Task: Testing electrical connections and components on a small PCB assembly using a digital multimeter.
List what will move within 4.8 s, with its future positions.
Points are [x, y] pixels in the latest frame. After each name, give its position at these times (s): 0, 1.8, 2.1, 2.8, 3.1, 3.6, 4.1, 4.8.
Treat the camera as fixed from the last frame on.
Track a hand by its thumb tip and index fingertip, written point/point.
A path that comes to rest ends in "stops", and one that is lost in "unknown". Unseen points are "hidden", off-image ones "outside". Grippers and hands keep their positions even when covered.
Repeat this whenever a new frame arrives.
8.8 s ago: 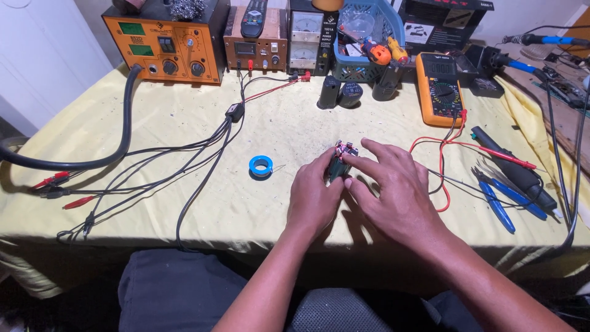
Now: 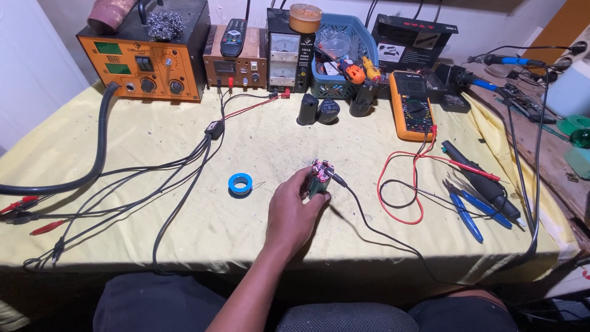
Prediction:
left hand: [323, 196]/[313, 170] [325, 197]/[314, 170] [327, 196]/[314, 167] [327, 195]/[312, 166] [327, 196]/[316, 169] [327, 199]/[314, 171] [328, 194]/[319, 176] [332, 188]/[322, 182]

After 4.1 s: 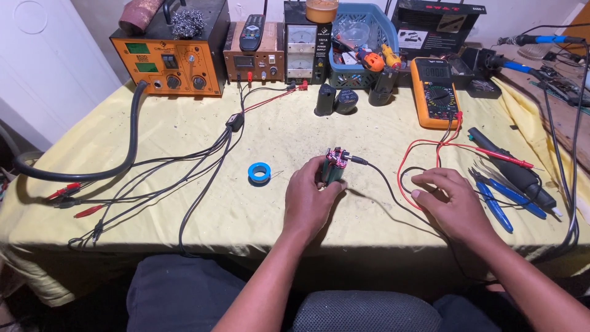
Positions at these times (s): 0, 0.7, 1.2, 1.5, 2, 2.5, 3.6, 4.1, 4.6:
left hand: [343, 182]/[334, 164] [346, 175]/[336, 170] [344, 176]/[336, 178] [342, 175]/[334, 179] [343, 176]/[335, 175] [343, 178]/[334, 159] [344, 184]/[333, 160] [343, 183]/[332, 162] [340, 182]/[328, 154]
right hand: [415, 193]/[412, 183] [429, 181]/[421, 176] stops

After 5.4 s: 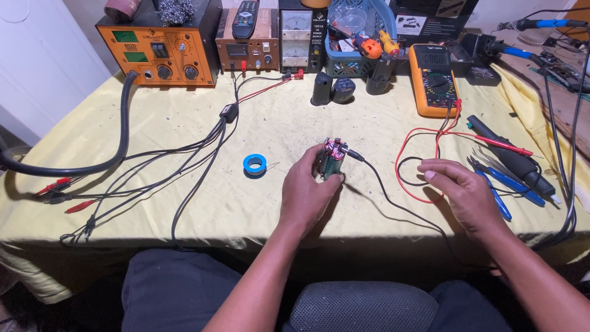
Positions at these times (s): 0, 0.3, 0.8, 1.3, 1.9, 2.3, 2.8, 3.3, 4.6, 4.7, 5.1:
battery pack with circuit board: [333, 158] [332, 158] [333, 157] [343, 141] stops
left hand: [339, 175]/[326, 147] [339, 175]/[329, 150] [341, 174]/[330, 150] [351, 159]/[342, 134] [347, 162]/[338, 131] [339, 164]/[334, 132] [341, 164]/[337, 139] [342, 163]/[337, 138] [328, 185]/[309, 157] [329, 184]/[313, 159] [330, 184]/[314, 159]
right hand: [425, 174]/[419, 170] [426, 175]/[419, 169] [426, 173]/[420, 167] [439, 169]/[429, 162] [438, 170]/[427, 163] stops

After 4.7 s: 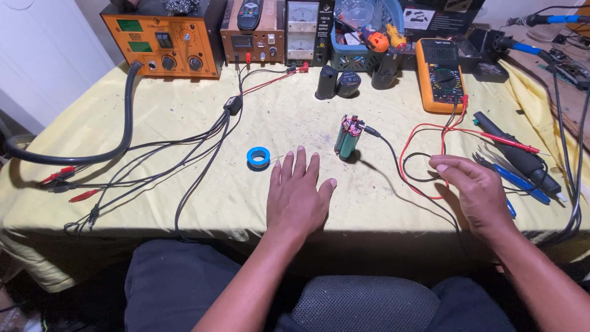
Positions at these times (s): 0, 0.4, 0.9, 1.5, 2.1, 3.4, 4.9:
right hand: [438, 168]/[431, 161] [439, 169]/[431, 162] [438, 170]/[431, 163] [439, 171]/[430, 163] [435, 167]/[433, 144] [440, 157]/[418, 171] [437, 159]/[429, 150]

